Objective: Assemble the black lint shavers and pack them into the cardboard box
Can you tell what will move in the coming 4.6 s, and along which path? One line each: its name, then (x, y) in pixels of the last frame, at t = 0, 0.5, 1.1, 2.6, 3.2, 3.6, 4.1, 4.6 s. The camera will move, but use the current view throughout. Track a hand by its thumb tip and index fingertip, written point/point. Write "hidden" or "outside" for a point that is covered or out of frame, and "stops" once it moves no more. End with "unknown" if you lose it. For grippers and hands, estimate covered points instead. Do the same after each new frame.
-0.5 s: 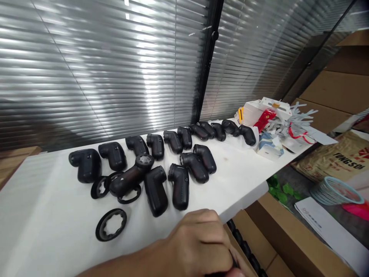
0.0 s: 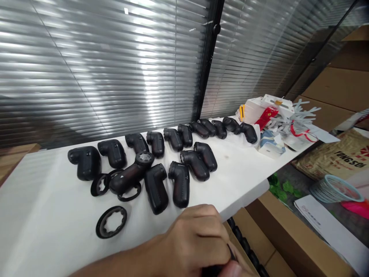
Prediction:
black lint shaver: (222, 271) (218, 243) (214, 222) (212, 245) (210, 244) (211, 235) stops
black retaining ring: (229, 254) (182, 189) (183, 176) (190, 205) (189, 207) (195, 199) (196, 203) (195, 198)
left hand: (230, 261)/(220, 274) (186, 166)/(173, 196) (192, 183)/(189, 181) (182, 239)/(218, 205) (182, 257)/(216, 213) (195, 236)/(211, 190) (195, 236)/(216, 202) (205, 210)/(208, 187)

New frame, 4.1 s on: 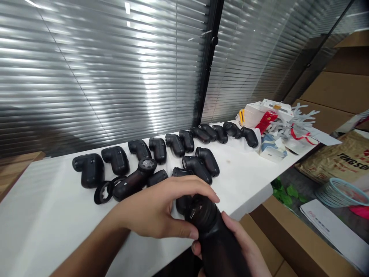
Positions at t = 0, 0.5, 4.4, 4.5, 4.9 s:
black lint shaver: (217, 243) (219, 242) hidden outside outside
black retaining ring: (202, 210) (200, 205) (215, 247) (218, 251) (212, 234)
left hand: (202, 244)/(221, 209) (211, 217)/(212, 193) (222, 205)/(230, 216) (227, 209)/(232, 226) (222, 202)/(224, 234)
right hand: (216, 210)/(196, 237) (215, 209)/(201, 244) unknown

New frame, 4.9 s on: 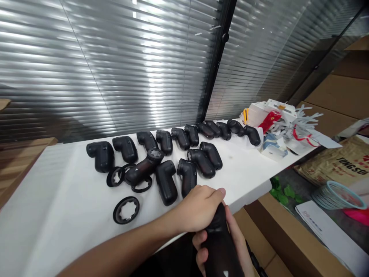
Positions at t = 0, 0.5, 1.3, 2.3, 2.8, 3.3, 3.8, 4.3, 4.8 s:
black lint shaver: (221, 248) (226, 243) hidden hidden (238, 262) (228, 249) (247, 240) (231, 229) (238, 236)
black retaining ring: (216, 214) (216, 203) (231, 233) (239, 231) (240, 232) (242, 232) (243, 232) (231, 214) (240, 227)
left hand: (226, 187)/(226, 215) (222, 181)/(231, 202) (257, 268)/(275, 197) (248, 225)/(247, 182) (281, 201)/(262, 228) unknown
right hand: (222, 204)/(203, 219) (226, 199)/(206, 211) unknown

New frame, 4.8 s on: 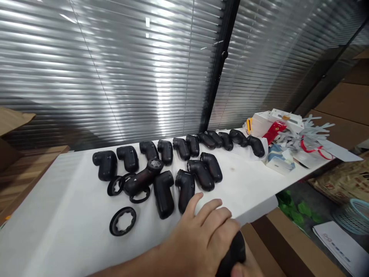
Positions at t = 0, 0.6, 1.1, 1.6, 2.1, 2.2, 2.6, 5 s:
black lint shaver: (233, 260) (215, 269) (222, 272) (209, 246) (220, 252) (222, 247) (218, 240) hidden
black retaining ring: (232, 251) (213, 260) (209, 238) (205, 222) (217, 232) (220, 226) (208, 204) hidden
left hand: outside/(237, 226) (212, 220)/(211, 256) (219, 231)/(219, 248) (192, 152)/(198, 189) (236, 205)/(239, 202) (247, 270)/(237, 210) (213, 225)/(223, 193) unknown
right hand: (221, 272)/(218, 226) outside/(196, 257) (203, 268)/(193, 252) (220, 227)/(192, 231) (231, 223)/(202, 237) (232, 216)/(206, 228) (223, 197)/(195, 204) unknown

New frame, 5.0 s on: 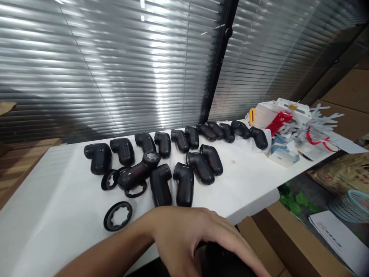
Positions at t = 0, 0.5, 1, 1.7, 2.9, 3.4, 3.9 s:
black lint shaver: hidden hidden hidden (220, 256) (240, 263) (243, 261) (245, 260)
black retaining ring: hidden hidden (229, 229) (217, 218) (242, 242) (246, 238) (249, 235)

